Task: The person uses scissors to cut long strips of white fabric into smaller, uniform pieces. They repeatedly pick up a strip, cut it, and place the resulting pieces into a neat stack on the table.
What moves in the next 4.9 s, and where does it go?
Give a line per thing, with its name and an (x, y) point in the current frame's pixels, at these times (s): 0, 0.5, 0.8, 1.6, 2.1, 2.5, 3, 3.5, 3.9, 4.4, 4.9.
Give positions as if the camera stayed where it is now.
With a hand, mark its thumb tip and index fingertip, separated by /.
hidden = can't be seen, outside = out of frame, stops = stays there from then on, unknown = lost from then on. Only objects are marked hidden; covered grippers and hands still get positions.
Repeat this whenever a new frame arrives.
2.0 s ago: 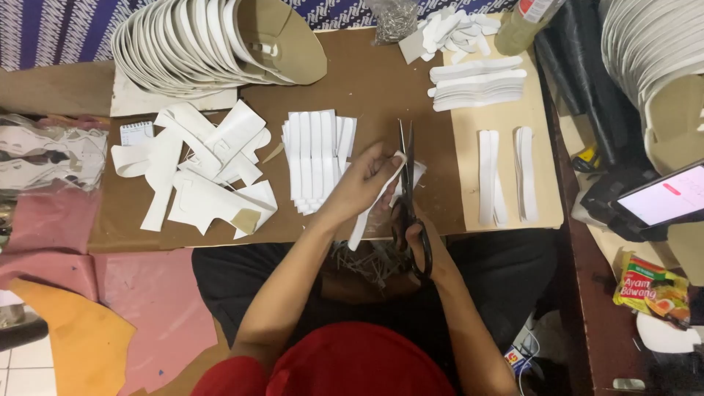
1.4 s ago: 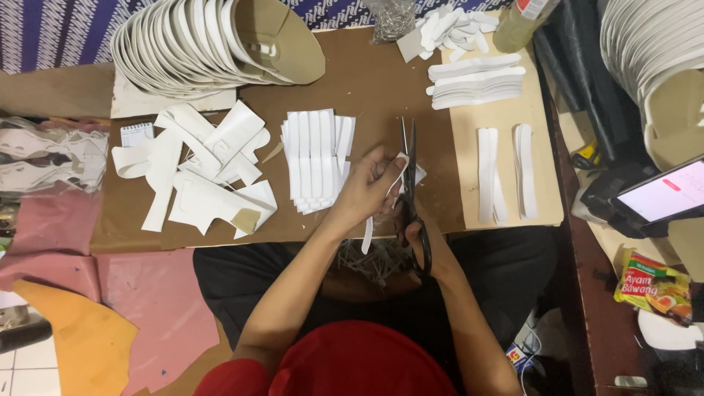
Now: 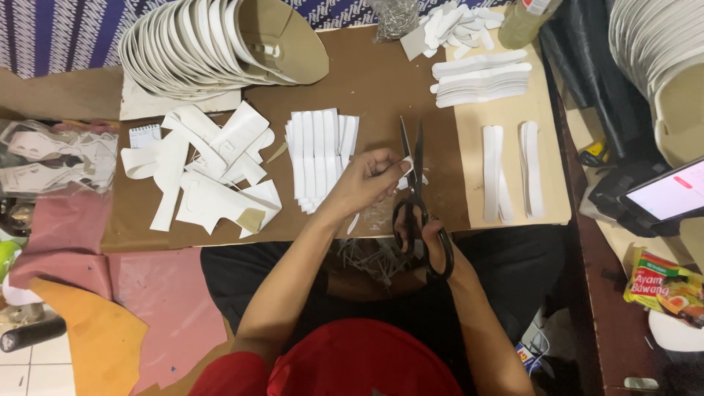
black scissors: (417, 198) (417, 201) (419, 201) (424, 191) (392, 196) stops
white fabric strip: (377, 191) (378, 186) (372, 186) (360, 165) (407, 185) (487, 193) (493, 180) hidden hidden hidden hidden
white fabric strip: (404, 183) (404, 183) (404, 183) (404, 183) (404, 183) (404, 183) (404, 183) (404, 183) (404, 183) (475, 175) (439, 151)
left hand: (405, 167)/(406, 174) (403, 171)/(402, 176) (399, 173)/(398, 176) (367, 147)/(378, 133) (414, 161)/(410, 171) (477, 179)/(477, 182) (481, 177)/(480, 182) (487, 159)/(495, 172) (487, 162)/(488, 169) (446, 172)/(436, 162) (413, 119)/(410, 133)
right hand: (441, 224)/(397, 226) (431, 228)/(399, 229) (427, 228)/(397, 233) (423, 217)/(437, 205) (423, 192)/(422, 191) (491, 191)/(494, 187) (503, 175)/(507, 172) (497, 169)/(506, 160) (491, 168)/(498, 153) (490, 170)/(500, 150) (480, 163)/(493, 162)

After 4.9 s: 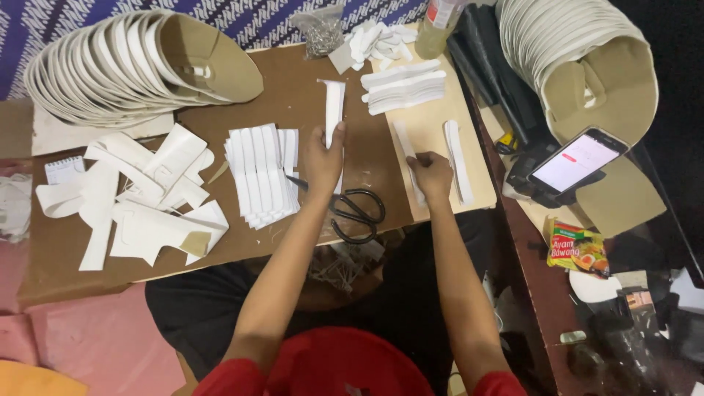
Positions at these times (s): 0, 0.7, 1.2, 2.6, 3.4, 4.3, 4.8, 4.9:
black scissors: (333, 202) (333, 202) (333, 202) (378, 186) (343, 295) (337, 293) (331, 286) (328, 292)
white fabric strip: (333, 134) (381, 168) (388, 167) (303, 232) (257, 192) (285, 219) (280, 226) (275, 222)
small stack of rounded white strips: (410, 163) (414, 165) (417, 163) (392, 198) stops
left hand: (337, 124)/(337, 138) (375, 147)/(386, 150) (382, 149)/(391, 152) (318, 212)/(330, 212) (303, 218)/(295, 182) (324, 236)/(314, 199) (317, 231)/(302, 193) (307, 228)/(296, 184)
right hand: (407, 160)/(418, 158) (413, 174)/(424, 158) (414, 177)/(430, 158) (350, 227)/(372, 210) (343, 316)/(335, 296) (351, 308)/(334, 301) (342, 312)/(341, 314) (346, 334)/(343, 318)

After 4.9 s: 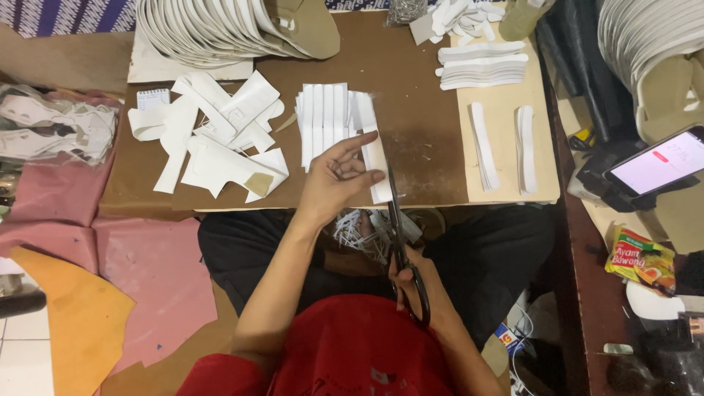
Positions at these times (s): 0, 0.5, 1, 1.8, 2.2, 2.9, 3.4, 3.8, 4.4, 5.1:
black scissors: (398, 234) (403, 243) (404, 242) (429, 207) (403, 239) (409, 239) (413, 233) (416, 231) (418, 225) (413, 229)
white fabric strip: (373, 148) (378, 148) (386, 159) (389, 172) (381, 189) (393, 206) (399, 226) (402, 232) (402, 230) (374, 209)
left hand: (379, 180)/(375, 137) (389, 198)/(386, 145) (395, 207)/(392, 151) (396, 213)/(388, 163) (384, 196)/(379, 142) (396, 213)/(394, 154) (401, 206)/(397, 151) (406, 213)/(404, 159) (409, 219)/(399, 176) (413, 197)/(408, 198)
right hand: (407, 279)/(393, 277) (414, 283)/(393, 279) (415, 280)/(397, 281) (390, 234)/(407, 243) (402, 266)/(383, 246) (399, 269)/(386, 232) (405, 254)/(386, 231) (417, 265)/(385, 249) (423, 253)/(394, 216) (387, 250)/(376, 248)

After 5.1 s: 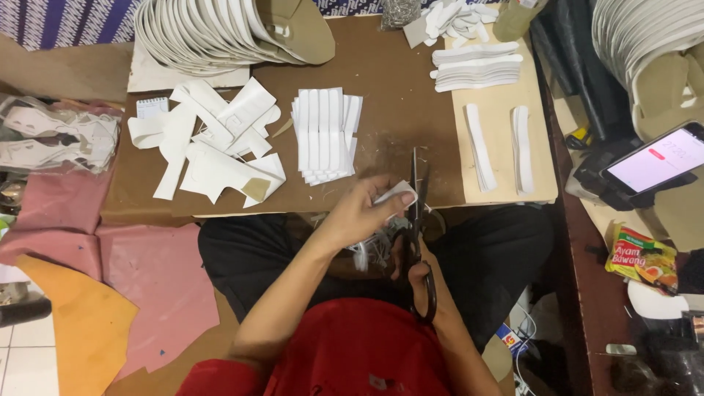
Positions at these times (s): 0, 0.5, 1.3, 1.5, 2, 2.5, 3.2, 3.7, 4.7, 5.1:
black scissors: (416, 231) (418, 239) (423, 244) (425, 228) (418, 222) (420, 218) (419, 223) (421, 223) (417, 227) (415, 229)
white fabric strip: (374, 212) (364, 211) (366, 196) (391, 161) (396, 139) (397, 148) (407, 148) (407, 144) (404, 145) (401, 144)
left hand: (413, 199)/(408, 200) (404, 208)/(395, 209) (407, 208)/(389, 207) (412, 176)/(405, 137) (413, 172)/(402, 153) (418, 178)/(405, 158) (413, 184)/(404, 148) (413, 183)/(404, 150) (406, 192)/(401, 150) (404, 192)/(397, 149)
right hand: (387, 252)/(379, 251) (440, 279)/(389, 249) (439, 280)/(414, 278) (448, 251)/(410, 267) (430, 243)/(392, 270) (426, 244)/(391, 237) (425, 244)/(394, 256) (430, 244)/(393, 248) (429, 250)/(395, 259) (423, 247)/(401, 265)

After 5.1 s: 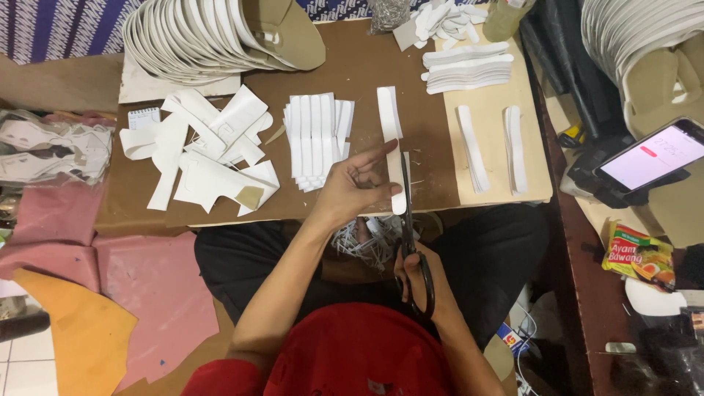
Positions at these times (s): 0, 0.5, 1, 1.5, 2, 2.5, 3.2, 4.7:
black scissors: (409, 233) (417, 227) (462, 186) (444, 190) (436, 212) (412, 231) (411, 234) (412, 228)
white fabric strip: (393, 150) (393, 150) (424, 164) (407, 172) (394, 175) (399, 193) (396, 197) (373, 219)
left hand: (397, 196)/(389, 155) (400, 201)/(387, 141) (403, 191)/(393, 180) (383, 161)/(385, 154) (399, 180)/(395, 148) (399, 200)/(392, 156) (400, 208)/(392, 153) (401, 177)/(406, 191)
right hand: (416, 251)/(396, 269) (421, 243)/(398, 260) (418, 203)/(436, 209) (406, 215)/(421, 212) (403, 236)/(408, 237) (401, 259)/(385, 224) (398, 270)/(392, 222) (405, 268)/(388, 254)

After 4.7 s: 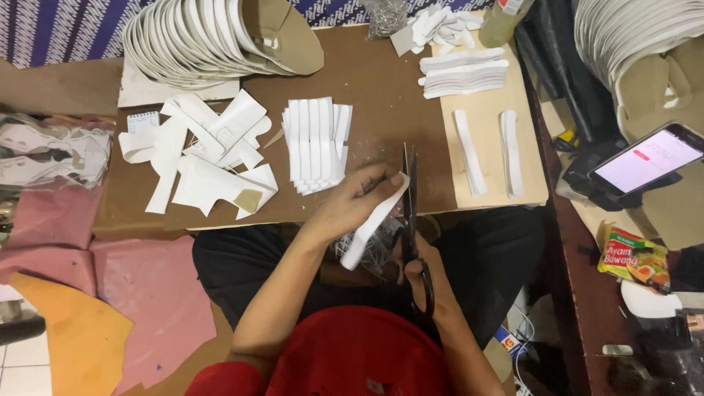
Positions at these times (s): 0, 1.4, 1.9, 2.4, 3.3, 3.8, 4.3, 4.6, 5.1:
black scissors: (411, 228) (422, 228) (417, 178) (401, 172) (401, 172) (401, 172) (404, 168) (409, 167) (419, 159)
white fabric strip: (373, 219) (365, 194) (382, 170) (460, 163) (471, 158) hidden hidden hidden hidden
left hand: (402, 177)/(406, 190) (399, 192)/(394, 196) (387, 153)/(394, 142) (454, 137)/(451, 140) (488, 129)/(476, 145) (469, 134)/(454, 137) (325, 160)/(296, 151) (321, 159)/(299, 152) (385, 211)/(386, 191)
right hand: (406, 267)/(387, 253) (442, 249)/(419, 263) (420, 194)/(437, 182) (469, 174)/(468, 168) (475, 165)/(476, 156) (483, 160)/(499, 142) (401, 187)/(416, 170) (401, 188)/(423, 176) (416, 169)/(432, 165)

